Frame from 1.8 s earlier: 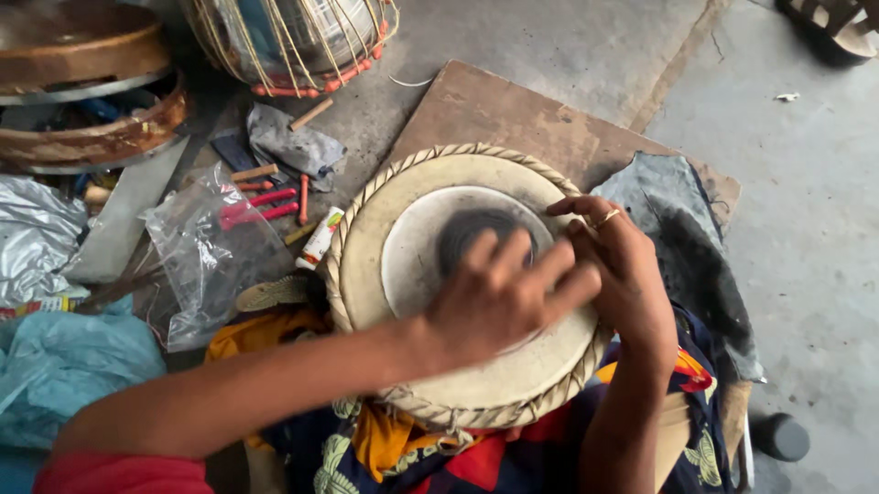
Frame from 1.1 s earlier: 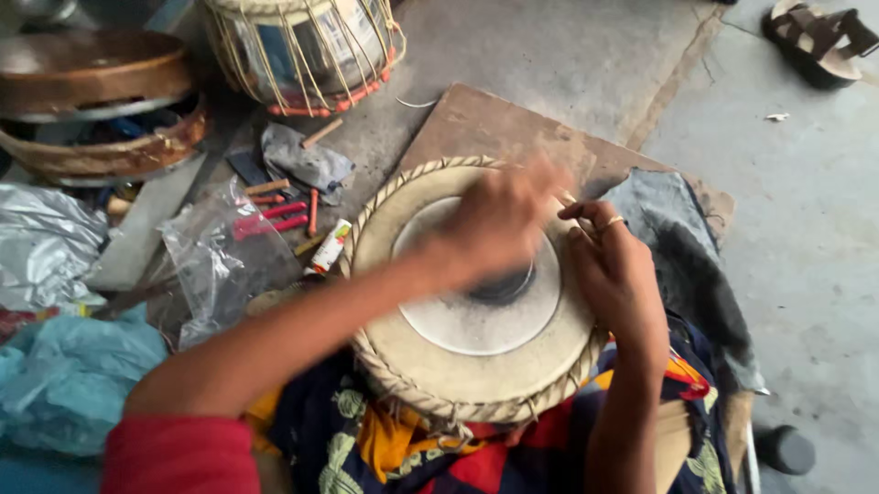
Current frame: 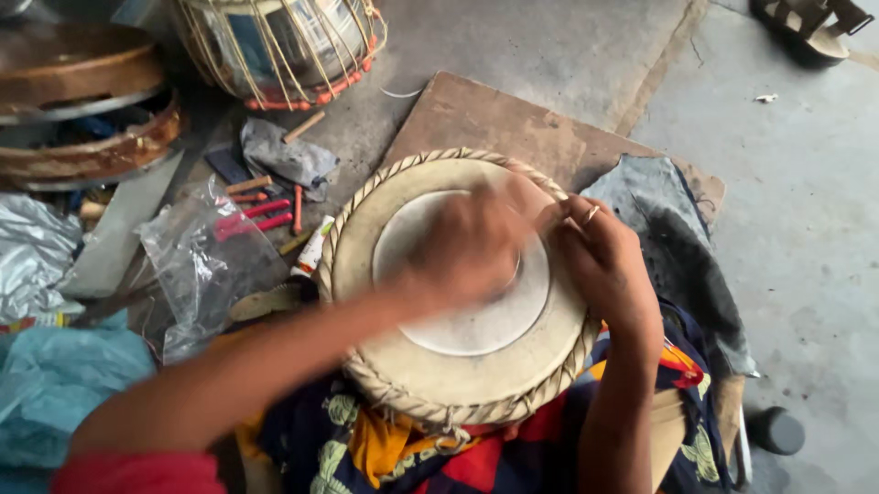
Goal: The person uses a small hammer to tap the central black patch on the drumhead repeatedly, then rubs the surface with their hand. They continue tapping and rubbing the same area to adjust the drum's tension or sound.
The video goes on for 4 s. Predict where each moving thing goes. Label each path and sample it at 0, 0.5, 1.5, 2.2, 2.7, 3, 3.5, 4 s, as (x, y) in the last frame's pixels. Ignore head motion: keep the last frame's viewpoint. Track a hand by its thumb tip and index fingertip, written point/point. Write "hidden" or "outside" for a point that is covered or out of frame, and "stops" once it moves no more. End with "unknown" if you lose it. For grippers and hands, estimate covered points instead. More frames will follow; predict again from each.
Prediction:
left hand: (501, 227)/(523, 190) (461, 161)/(469, 154) (496, 213)/(507, 206) (492, 215)/(497, 213) (465, 173)/(473, 170) (493, 229)/(509, 216) (513, 238)/(531, 213) (511, 232)/(531, 205)
right hand: (562, 233)/(550, 221) (567, 233)/(554, 222) outside outside (565, 255)/(566, 212) (567, 255)/(563, 201) (560, 262)/(553, 212) (559, 262)/(552, 212)

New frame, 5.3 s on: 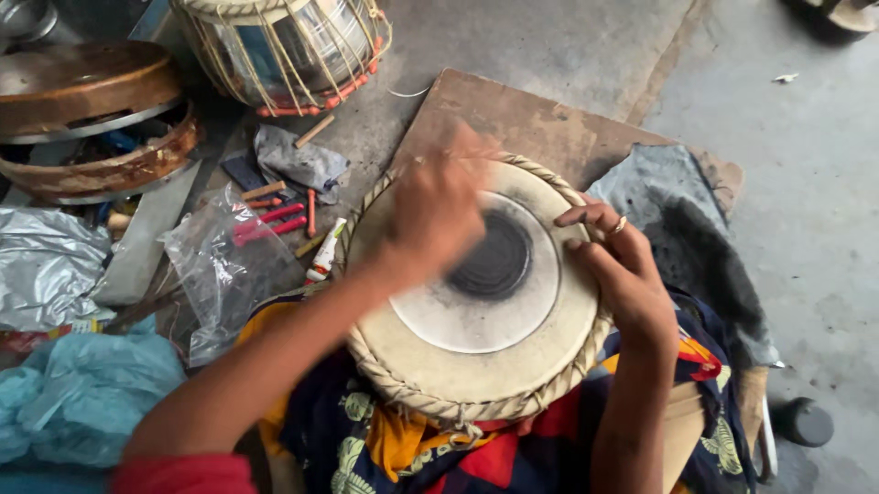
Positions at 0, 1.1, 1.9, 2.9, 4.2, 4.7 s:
left hand: (469, 178)/(481, 154) (498, 273)/(508, 266) (474, 140)/(487, 116) (531, 196)/(532, 192) (548, 240)/(558, 237) (579, 276)/(580, 273)
right hand: (573, 249)/(565, 227) (576, 256)/(575, 234) (574, 252)/(578, 230) (578, 247)/(577, 233) (574, 238)/(573, 238) (586, 227)/(594, 209)

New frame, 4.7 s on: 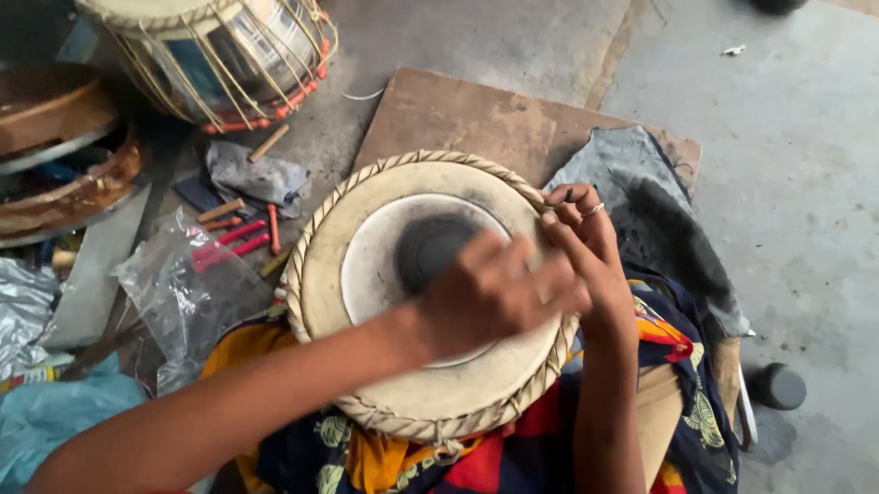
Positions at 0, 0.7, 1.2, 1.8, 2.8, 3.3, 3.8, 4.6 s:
tabla drum with cream head, black patch and braided rim: (433, 294) (443, 293) (446, 305) (450, 306) (448, 294) (455, 300) (454, 300) (452, 307)
left hand: (543, 272)/(543, 270) (428, 182)/(426, 173) (481, 268)/(488, 244) (498, 233)/(499, 199) (440, 154)/(454, 118) (529, 218)/(554, 183) (557, 226)/(569, 205) (524, 260)/(534, 249)
right hand: (548, 219)/(554, 201) (563, 214)/(558, 222) (567, 242)/(583, 244) (575, 249)/(594, 249) (573, 240)/(555, 190) (568, 239)/(547, 186) (566, 246)/(550, 189) (574, 249)/(554, 200)

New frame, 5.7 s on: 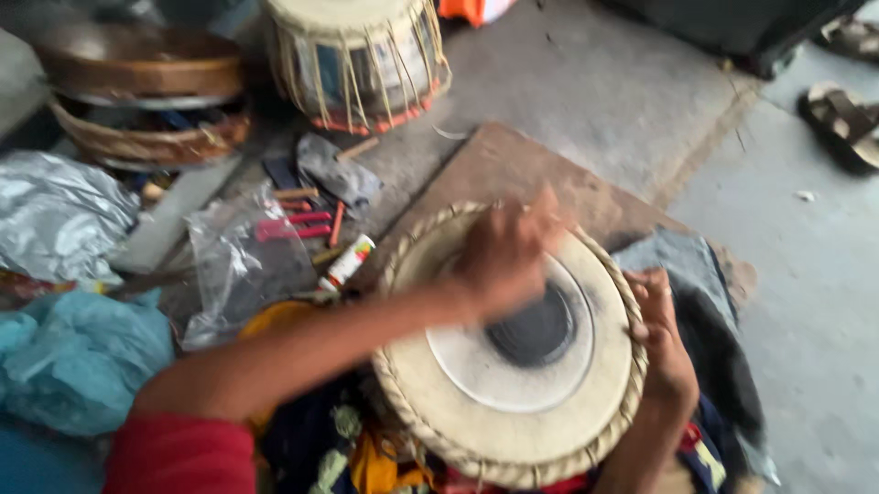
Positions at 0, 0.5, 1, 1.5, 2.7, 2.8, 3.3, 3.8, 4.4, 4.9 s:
left hand: (535, 239)/(565, 217) (555, 291)/(572, 283) (589, 347)/(580, 355) (560, 273)/(553, 264) (543, 328)/(554, 323) (571, 345)/(569, 352) (557, 339)/(571, 332) (569, 364)/(560, 369) (569, 235)/(582, 215) (577, 219)/(592, 205)

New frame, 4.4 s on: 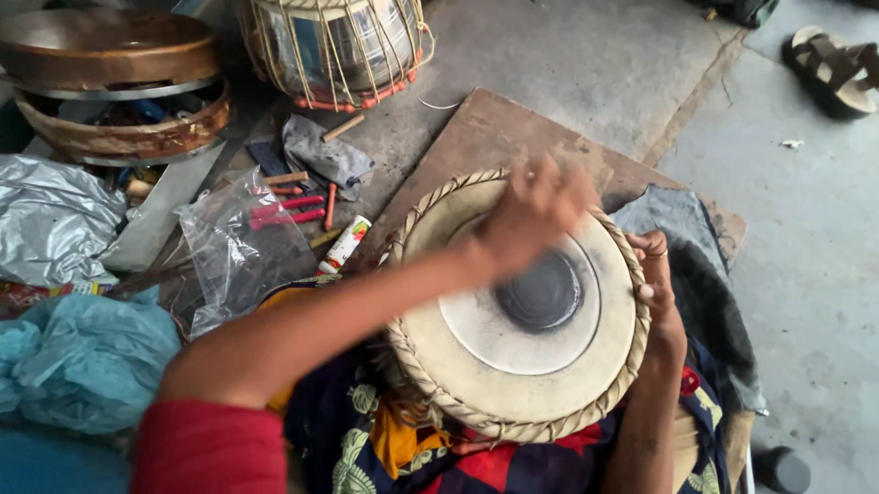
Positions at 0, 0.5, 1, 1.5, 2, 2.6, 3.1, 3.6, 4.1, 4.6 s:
left hand: (563, 199)/(576, 178) (571, 182)/(584, 167) (590, 177)/(596, 178) (539, 182)/(555, 168) (566, 203)/(584, 182) (608, 281)/(627, 262) (579, 284)/(590, 273) (576, 288)/(591, 283) (593, 300)/(595, 299) (591, 335)/(608, 335)
right hand: (641, 286)/(633, 243) (641, 295)/(632, 243) stops

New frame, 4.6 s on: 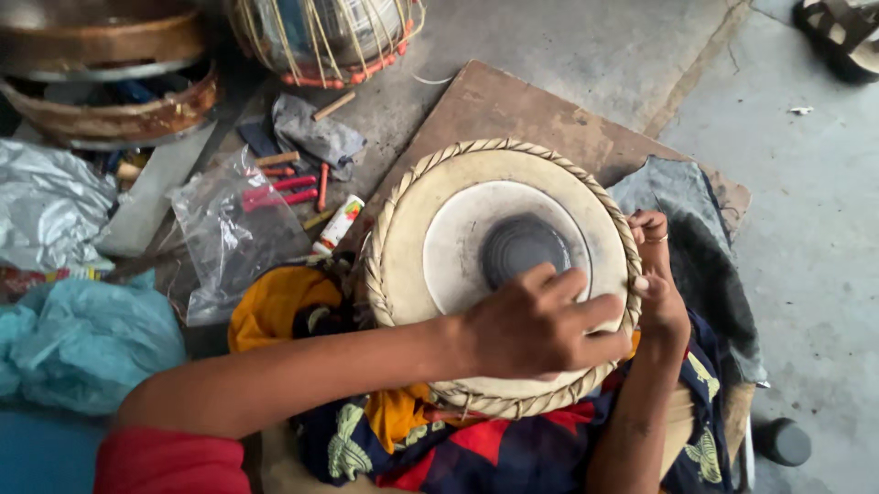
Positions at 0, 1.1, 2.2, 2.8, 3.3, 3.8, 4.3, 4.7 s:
left hand: (585, 309)/(603, 308) (607, 273)/(600, 272) (601, 109)/(600, 121) (545, 166)/(558, 132) (546, 222)/(567, 195) (513, 211)/(529, 158) (514, 203)/(542, 165) (494, 134)/(512, 97)
right hand: (640, 274)/(636, 222) (638, 276)/(634, 218) (630, 287)/(629, 227) (628, 290)/(627, 236) (628, 305)/(630, 246) (631, 274)/(614, 236) (629, 246)/(600, 220) (629, 253)/(598, 221)

